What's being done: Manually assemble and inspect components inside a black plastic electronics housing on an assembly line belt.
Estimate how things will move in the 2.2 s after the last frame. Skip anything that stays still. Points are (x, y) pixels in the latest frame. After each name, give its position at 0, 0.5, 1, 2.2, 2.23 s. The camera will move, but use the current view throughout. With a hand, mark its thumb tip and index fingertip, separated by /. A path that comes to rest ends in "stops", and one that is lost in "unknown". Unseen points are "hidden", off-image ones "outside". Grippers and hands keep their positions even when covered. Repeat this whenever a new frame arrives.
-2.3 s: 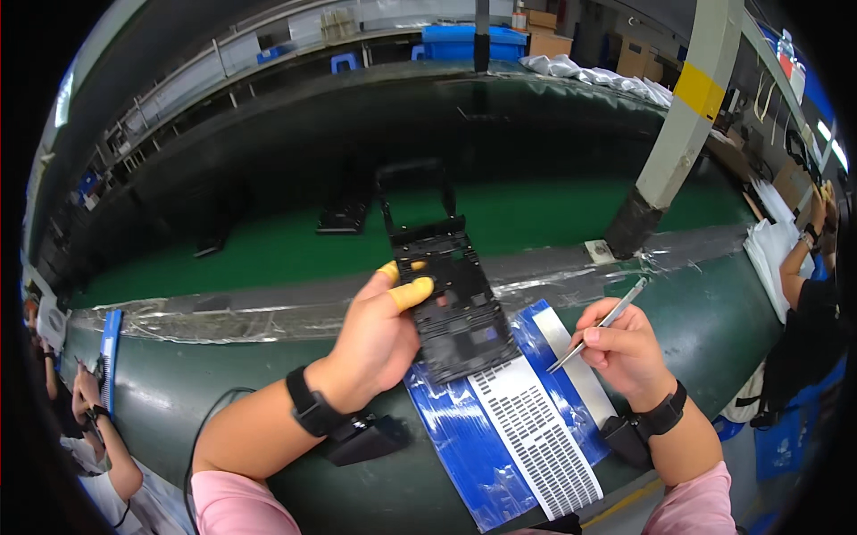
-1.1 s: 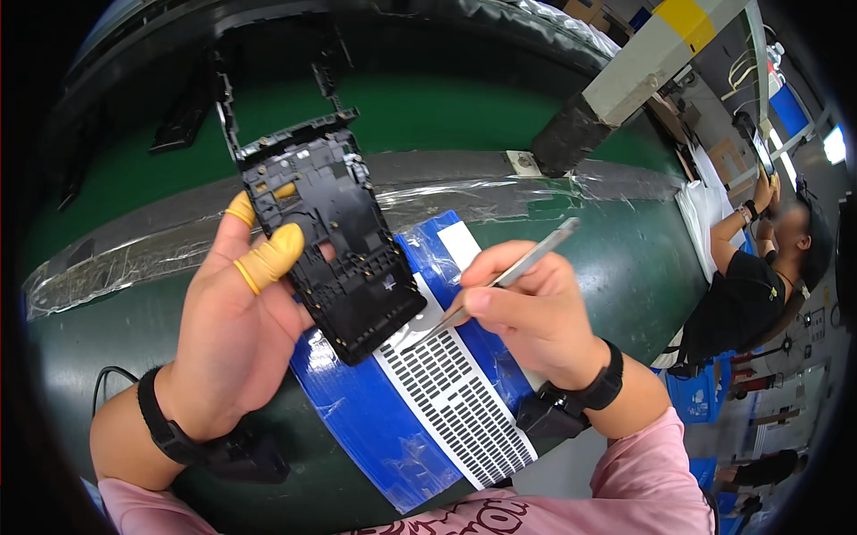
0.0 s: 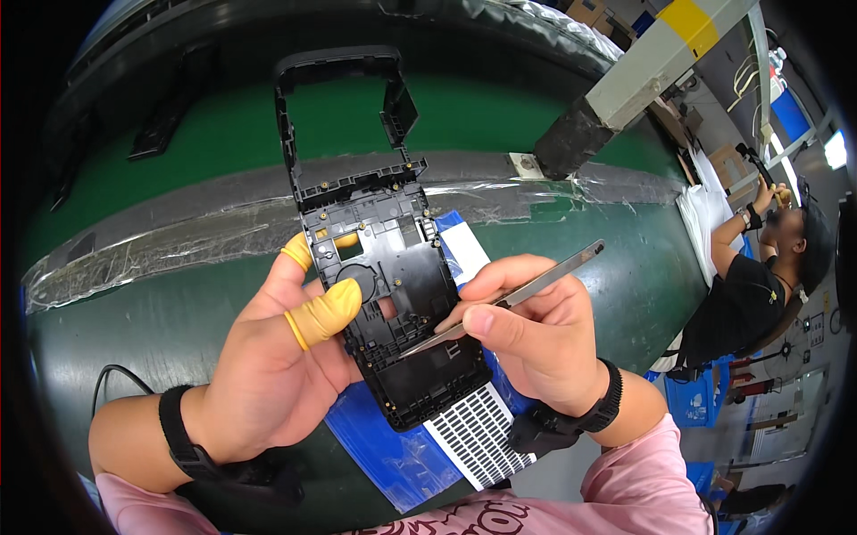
black plastic electronics housing: (383, 263) (380, 263) (300, 186) (403, 291) (404, 290)
metal tweezers: (503, 302) (499, 304) (537, 260) (525, 297) (525, 297)
left hand: (352, 282)/(363, 228) (359, 292)/(359, 227) (320, 271)/(281, 157) (374, 301)/(382, 240) (374, 302)/(383, 240)
right hand: (474, 318)/(466, 287) (472, 319)/(462, 286) (525, 266)/(519, 246) (503, 308)/(501, 267) (503, 307)/(500, 268)

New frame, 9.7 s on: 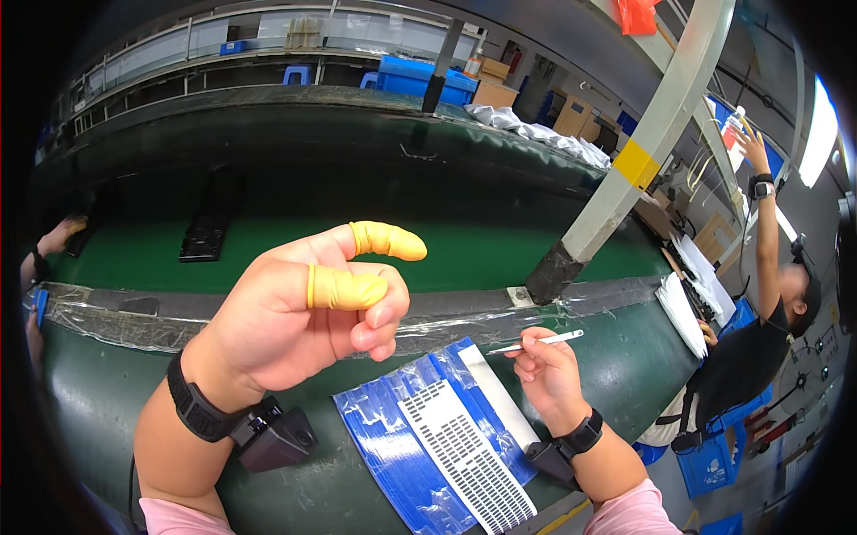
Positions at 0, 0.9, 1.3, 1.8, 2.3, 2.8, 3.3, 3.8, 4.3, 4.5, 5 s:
metal tweezers: (537, 342) (535, 343) (535, 343) (534, 342) (540, 345) (560, 343) (552, 348) (548, 349) (545, 355) (554, 358) (553, 348)
left hand: (382, 268)/(418, 245) (330, 221)/(391, 215) (327, 217)/(396, 217) (335, 202)/(380, 238) (425, 343)/(434, 320) (427, 379)/(440, 375) (429, 381)/(445, 378) (423, 389)/(445, 386) (421, 396)/(450, 395) stops

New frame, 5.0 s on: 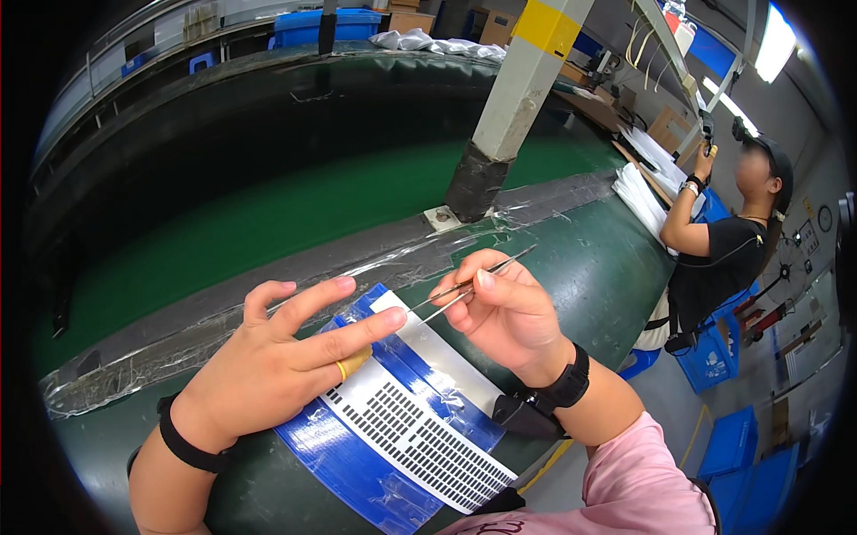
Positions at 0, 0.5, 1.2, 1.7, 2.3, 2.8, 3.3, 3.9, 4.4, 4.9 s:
metal tweezers: (474, 281) (473, 280) (468, 289) (466, 290) (469, 282) (469, 287) (467, 296) (467, 284) (462, 293) (458, 306)
left hand: (323, 370)/(360, 361) (329, 372)/(362, 361) (334, 379)/(365, 367) (331, 382)/(374, 374) (328, 372)/(366, 361) (333, 374)/(369, 365) (330, 377)/(371, 370) (326, 372)/(363, 364) (332, 376)/(366, 365) (342, 362)/(382, 345)
right hand: (484, 274)/(467, 273) (481, 274)/(465, 272) (479, 276)/(462, 280) (480, 278)/(461, 286) (482, 266)/(460, 280) (483, 271)/(460, 282) (485, 281)/(465, 294) (484, 267)/(461, 277) (479, 273)/(458, 285) (471, 287)/(460, 297)

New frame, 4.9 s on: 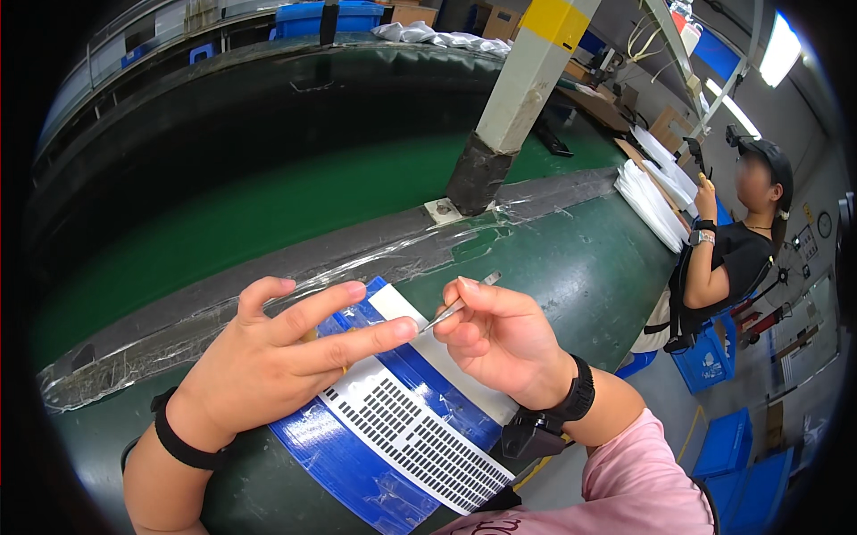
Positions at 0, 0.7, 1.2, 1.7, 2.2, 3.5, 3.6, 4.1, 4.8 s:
metal tweezers: (459, 304) (487, 284) (476, 290) (473, 296) hidden (483, 269) (502, 268) (489, 271) (491, 296)
left hand: (338, 359)/(380, 343) (344, 357)/(377, 339) (346, 359)/(373, 344) (346, 376)/(356, 368) (396, 367)/(389, 364) (390, 373)/(386, 366) (397, 379)/(390, 371) (363, 389)/(368, 379) (360, 382)/(354, 384)
right hand: (473, 284)/(462, 294) (499, 267)/(481, 278) (494, 271)/(472, 281) (495, 273)/(477, 287) (521, 283)/(515, 275) (468, 285)/(469, 271) (485, 279)/(485, 266) (464, 278)/(457, 268) (452, 314)/(443, 274)

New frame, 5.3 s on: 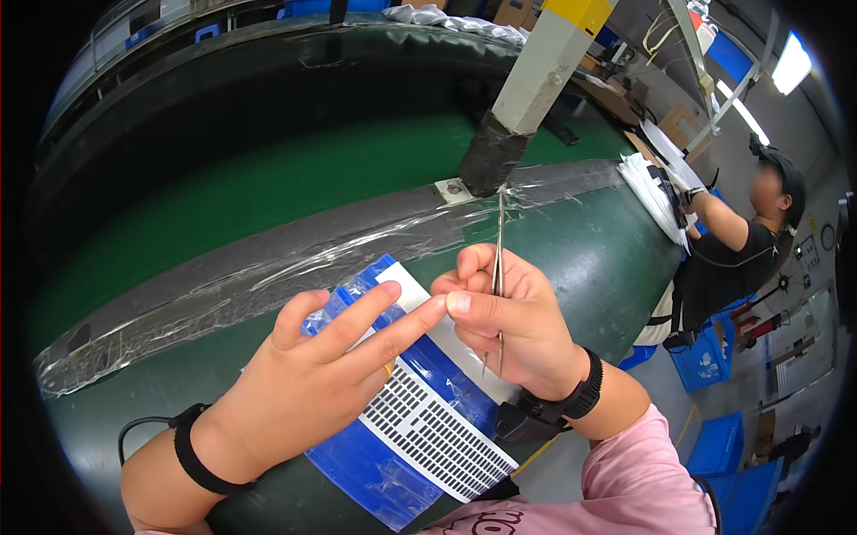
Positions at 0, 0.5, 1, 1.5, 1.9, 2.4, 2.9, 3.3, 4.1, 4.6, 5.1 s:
metal tweezers: (498, 281) (517, 276) (513, 271) (505, 275) (534, 265) (523, 242) (450, 301) (443, 281) (418, 278) (418, 279) (428, 268)
left hand: (377, 364)/(375, 360) (369, 366)/(363, 364) (364, 360)/(356, 365) (370, 360)/(365, 361) (380, 365)/(381, 358) (371, 368)/(372, 358) (283, 395)/(315, 346) (288, 397)/(324, 356) (263, 393)/(315, 356) (266, 394)/(316, 356) (286, 357)/(312, 327)
right hand: (459, 298)/(467, 272) (491, 274)/(485, 259) (486, 272)/(472, 254) (465, 294)/(460, 259) (520, 242)/(488, 242) (506, 225)/(465, 239) (419, 321)/(406, 317) (419, 297)/(400, 290) (387, 310)/(390, 296) (387, 309)/(392, 297) (412, 284)/(412, 272)

